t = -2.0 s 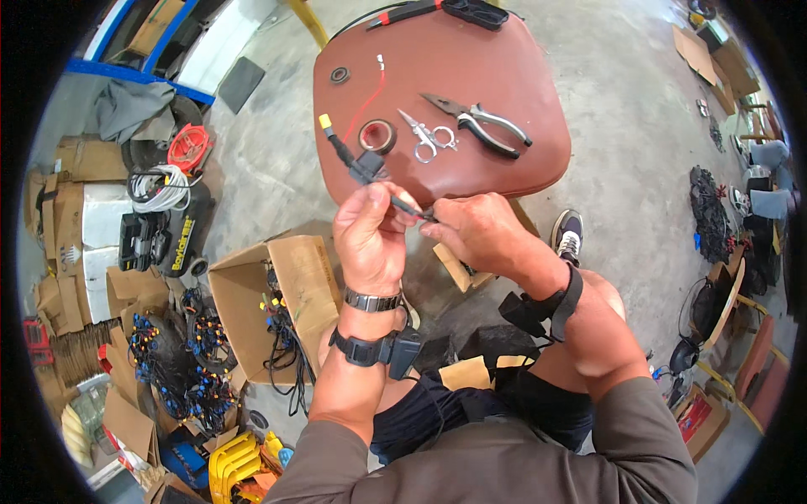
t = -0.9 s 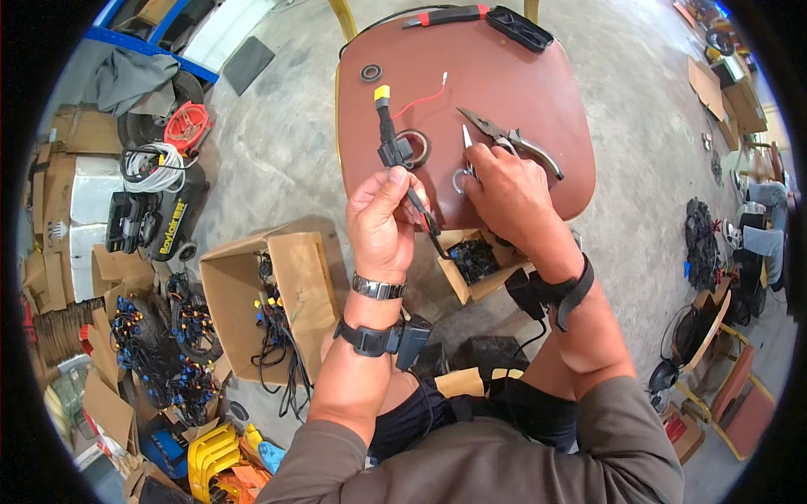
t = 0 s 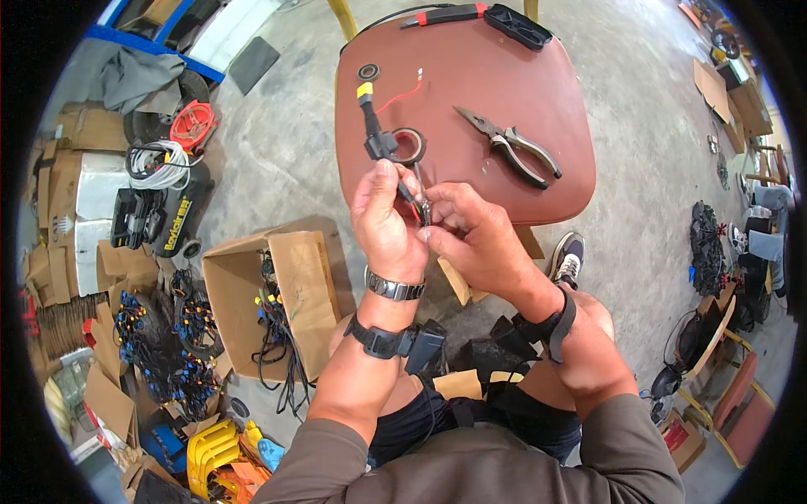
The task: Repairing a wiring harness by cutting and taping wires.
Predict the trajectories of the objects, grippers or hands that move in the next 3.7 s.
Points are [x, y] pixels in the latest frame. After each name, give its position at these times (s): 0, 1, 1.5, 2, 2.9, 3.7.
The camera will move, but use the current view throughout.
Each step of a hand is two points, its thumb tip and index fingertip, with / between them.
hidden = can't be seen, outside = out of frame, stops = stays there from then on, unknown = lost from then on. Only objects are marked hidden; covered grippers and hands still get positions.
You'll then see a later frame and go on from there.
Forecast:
black wiring harness with yellow connector: [397, 180] [404, 187] [405, 187] [406, 187] [420, 170] [426, 175]
small silver scissors: [425, 214] [439, 252] [444, 247] [443, 247] [459, 249] [457, 256]
right hand: [432, 233]/[432, 198] [447, 281]/[438, 254] [452, 276]/[442, 253] [452, 275]/[441, 254] [468, 275]/[446, 255] [457, 287]/[442, 268]

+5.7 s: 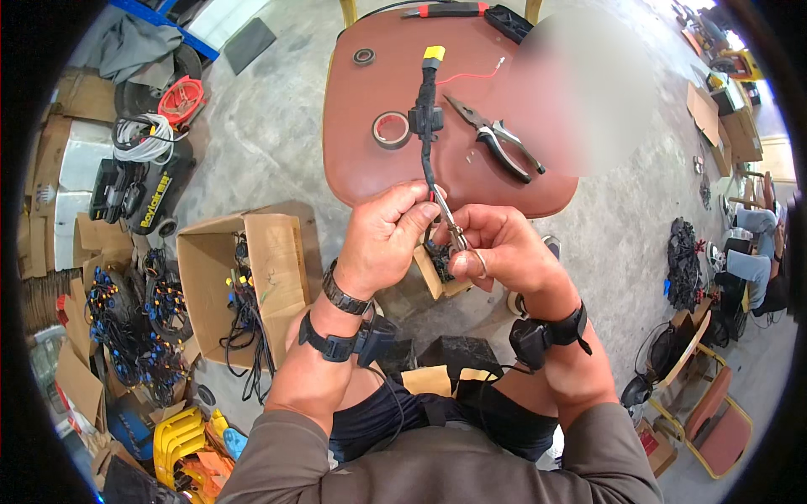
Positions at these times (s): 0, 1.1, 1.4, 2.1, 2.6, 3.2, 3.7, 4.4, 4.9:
black wiring harness with yellow connector: [426, 164] [415, 174] [421, 177] [418, 179] [416, 182] [432, 208] [408, 193] [373, 187] [380, 187]
small silver scissors: [455, 232] [443, 236] [451, 243] [449, 242] [452, 248] [475, 260] [453, 251] [461, 219] [470, 216]
left hand: [430, 206]/[438, 197] [424, 219]/[432, 208] [431, 225]/[438, 215] [427, 223]/[432, 209] [431, 228]/[434, 214] [431, 241]/[433, 232] [425, 227]/[432, 219] [400, 211]/[411, 201] [416, 212]/[409, 175]
right hand: [450, 266]/[443, 239] [436, 272]/[434, 241] [446, 281]/[446, 258] [434, 273]/[440, 257] [443, 280]/[435, 258] [466, 292]/[479, 287] [440, 289]/[453, 264] [434, 250]/[432, 213] [443, 244]/[437, 213]

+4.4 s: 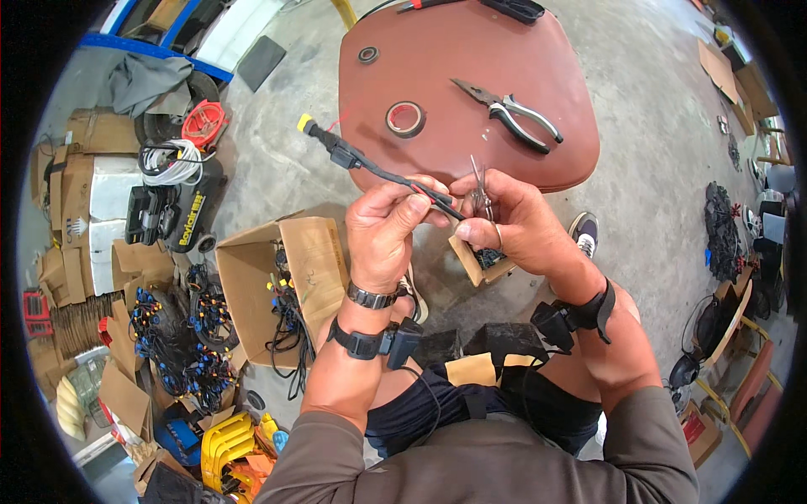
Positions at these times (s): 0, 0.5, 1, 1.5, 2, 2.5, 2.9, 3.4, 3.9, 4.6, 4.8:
black wiring harness with yellow connector: [391, 178] [397, 176] [399, 177] [414, 171] [417, 178] [417, 178] [414, 177] [407, 181] [404, 176] [421, 176] [418, 178]
small silver scissors: [483, 199] [490, 194] [497, 187] [459, 238] [453, 255] [465, 232] [465, 226] [466, 223] [473, 221] [475, 213] [469, 215]
left hand: [420, 197]/[430, 187] [435, 196]/[425, 161] [431, 197]/[416, 158] [413, 197]/[425, 178] [402, 196]/[416, 176] [424, 199]/[439, 190] [420, 192]/[436, 180] [405, 180]/[418, 174] [403, 185]/[412, 163] [430, 191]/[434, 179] [438, 199]/[438, 188]
right hand: [459, 233]/[453, 197] [465, 225]/[458, 195] [470, 215]/[468, 193] [439, 276]/[438, 240] [436, 296]/[447, 260] [455, 257]/[462, 217] [453, 248]/[459, 213] [453, 249]/[461, 217] [450, 243]/[453, 209] [463, 229]/[467, 197] [461, 233]/[463, 200]

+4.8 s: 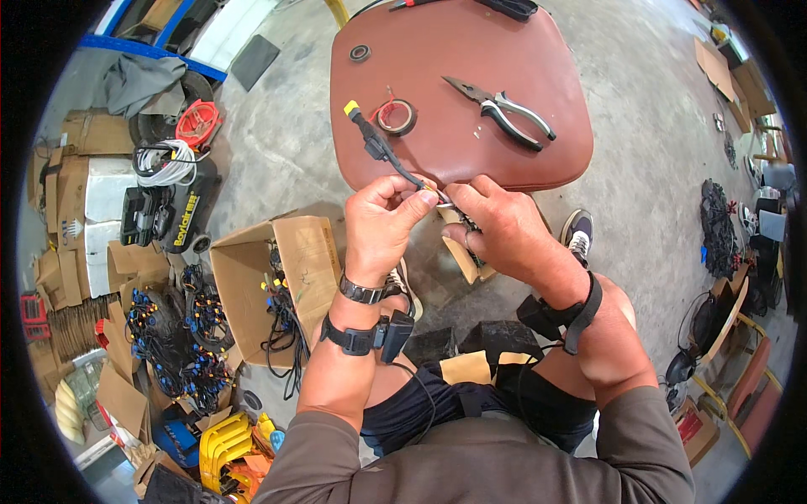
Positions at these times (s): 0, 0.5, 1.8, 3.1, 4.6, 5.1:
black wiring harness with yellow connector: [409, 176] [403, 172] [414, 163] [418, 166] [433, 160] [429, 145]
small silver scissors: [460, 213] [458, 210] [451, 210] [453, 204] [469, 184] [460, 185]
left hand: [429, 197]/[429, 187] [416, 189]/[422, 172] [414, 184]/[421, 167] [398, 185]/[418, 172] [418, 172]/[421, 158] [435, 164]/[430, 146]
right hand: [452, 231]/[455, 198] [452, 239]/[459, 206] [445, 236]/[461, 212] [438, 238]/[466, 220] [447, 216]/[441, 152] [450, 203]/[444, 142]

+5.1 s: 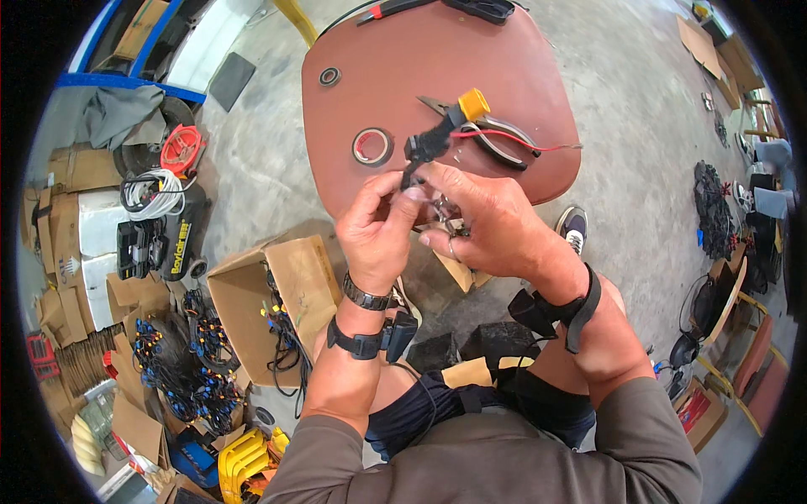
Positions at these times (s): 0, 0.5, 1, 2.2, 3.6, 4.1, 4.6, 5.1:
black wiring harness with yellow connector: [409, 174] [390, 184] [407, 174] [419, 174] [454, 154] [460, 157] [431, 158] [456, 151]
small silver scissors: [443, 214] [450, 195] [456, 190] [446, 191] [472, 172] [474, 177] stops
left hand: [416, 192]/[409, 174] [377, 184]/[396, 178] [399, 181]/[419, 176] [397, 175]/[420, 178] [436, 181]/[466, 173] [470, 205]/[483, 189] [453, 193]/[456, 180] [454, 198]/[456, 187]
right hand: [434, 232]/[423, 171] [426, 224]/[430, 191] [430, 213]/[444, 198] [470, 193]/[454, 175] [490, 179]/[481, 157] [492, 185]/[475, 154] [500, 184]/[480, 154] [492, 183]/[480, 153]

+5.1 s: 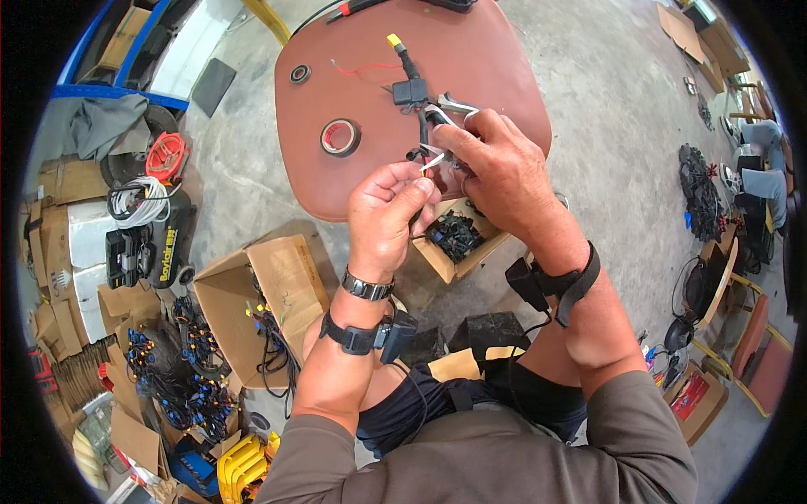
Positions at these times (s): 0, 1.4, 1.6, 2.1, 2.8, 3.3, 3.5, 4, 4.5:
black wiring harness with yellow connector: [424, 136] [427, 143] [421, 144] [432, 142] [451, 147] [446, 137] [441, 138] [442, 143] [463, 149]
small silver scissors: [446, 156] [445, 161] [442, 165] [443, 167] [467, 168] [467, 180] [461, 183] [454, 169] [478, 171]
left hand: [424, 182]/[425, 172] [424, 178]/[428, 174] [427, 177]/[442, 180] [434, 183]/[444, 180] [447, 180]/[444, 182] [441, 177]/[447, 174] [437, 177]/[444, 174] [437, 182]/[436, 181] [454, 183]/[446, 189]
right hand: [462, 166]/[447, 135] [472, 168]/[469, 159] [467, 172]/[465, 163] [466, 173]/[454, 151] [497, 179]/[490, 169] [461, 209]/[467, 195] [452, 217]/[457, 204] [473, 182]/[474, 164] [505, 177]/[503, 174]

